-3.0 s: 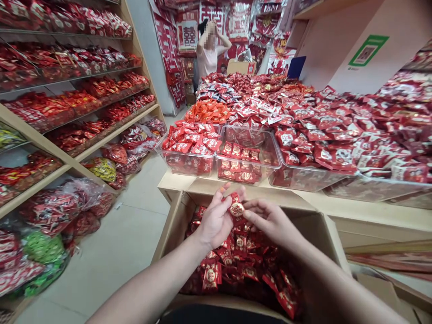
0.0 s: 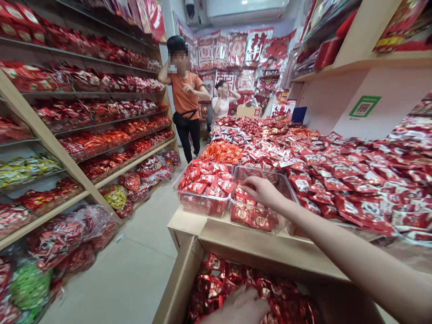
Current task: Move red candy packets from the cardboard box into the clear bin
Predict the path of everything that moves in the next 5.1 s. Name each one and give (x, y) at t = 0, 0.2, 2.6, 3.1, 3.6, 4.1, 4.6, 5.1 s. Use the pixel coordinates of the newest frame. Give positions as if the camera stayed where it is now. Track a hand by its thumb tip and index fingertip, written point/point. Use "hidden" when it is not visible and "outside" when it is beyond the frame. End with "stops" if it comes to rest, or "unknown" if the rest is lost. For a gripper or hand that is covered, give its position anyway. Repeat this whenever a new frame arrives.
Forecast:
red and gold candy packet: hidden hidden hidden hidden (281, 281) (283, 268) (271, 276) (276, 270)
right hand: (244, 188)/(243, 189) (252, 293)/(253, 297) unknown

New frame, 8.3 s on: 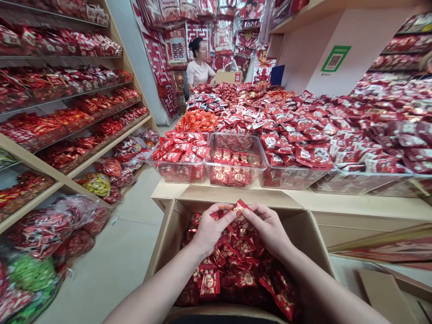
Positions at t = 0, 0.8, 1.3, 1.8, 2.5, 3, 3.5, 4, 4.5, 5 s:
red and gold candy packet: (240, 211) (243, 153) (244, 156) (242, 157) hidden hidden hidden hidden hidden hidden
red and gold candy packet: hidden hidden hidden hidden hidden (221, 194) (231, 200) (233, 201) (229, 202) (229, 204)
left hand: (236, 213)/(233, 208) (226, 211)/(226, 207) (232, 218)/(232, 215) (234, 219)/(234, 219) (227, 211)/(229, 211) (217, 201)/(223, 196) (224, 206)/(230, 202) (226, 206)/(232, 202) (225, 205)/(230, 205) (224, 204)/(228, 204)
right hand: (243, 214)/(243, 215) (234, 144)/(234, 145) (234, 148)/(235, 149) (233, 148)/(235, 147) (230, 149)/(234, 144) (225, 202)/(218, 188) (235, 196)/(233, 201) (241, 193)/(237, 204) (239, 154)/(241, 161) (230, 155)/(235, 154)

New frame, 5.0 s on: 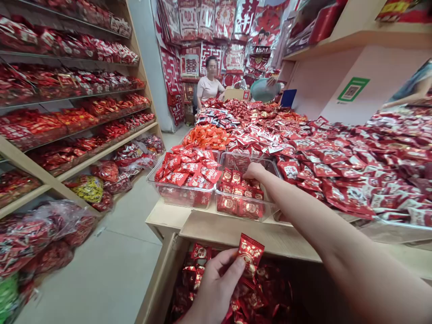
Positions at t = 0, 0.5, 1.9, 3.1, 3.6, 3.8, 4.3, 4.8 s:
red and gold candy packet: hidden hidden hidden hidden hidden hidden (227, 275) (239, 277)
left hand: (245, 258)/(246, 250) (250, 261)/(252, 253) (250, 262)/(251, 256) (250, 266)/(251, 264) (253, 272)/(253, 273) (253, 271)/(253, 272) (226, 242)/(238, 241) (227, 245)/(243, 249)

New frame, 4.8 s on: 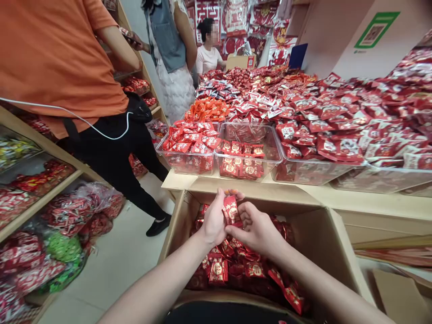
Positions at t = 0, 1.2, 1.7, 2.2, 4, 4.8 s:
red and gold candy packet: (231, 210) (239, 201) (246, 205) (240, 130) hidden hidden
left hand: (220, 189)/(234, 191) (247, 211)/(243, 190) (244, 207)/(244, 201) (236, 200)/(238, 199) (232, 247)/(235, 244) (261, 225)/(261, 221)
right hand: (229, 227)/(237, 218) (250, 209)/(251, 210) (248, 214)/(247, 209) (240, 133)/(240, 126) unknown

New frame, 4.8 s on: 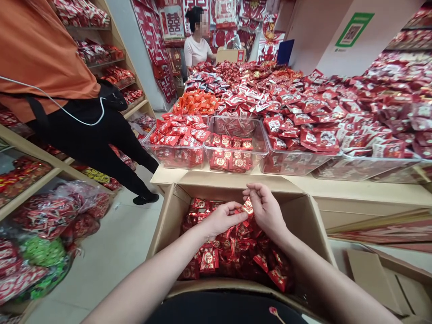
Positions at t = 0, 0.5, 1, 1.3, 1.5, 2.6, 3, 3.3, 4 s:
red and gold candy packet: (248, 206) (248, 199) (251, 204) (250, 200) (251, 196) (254, 197) (255, 192) (240, 122) (224, 140)
left hand: (248, 214)/(248, 210) (244, 205)/(247, 212) (246, 208)/(251, 216) (245, 207)/(246, 215) (244, 208)/(245, 211) (236, 206)/(245, 197) (241, 203)/(242, 199) (238, 204)/(239, 202) (239, 214)/(243, 211)
right hand: (252, 192)/(249, 187) (252, 197)/(251, 198) (255, 192)/(250, 200) (256, 194)/(251, 200) (248, 199)/(251, 198) (258, 205)/(259, 182) (257, 197)/(258, 189) (239, 125)/(242, 119) (225, 144)/(226, 139)

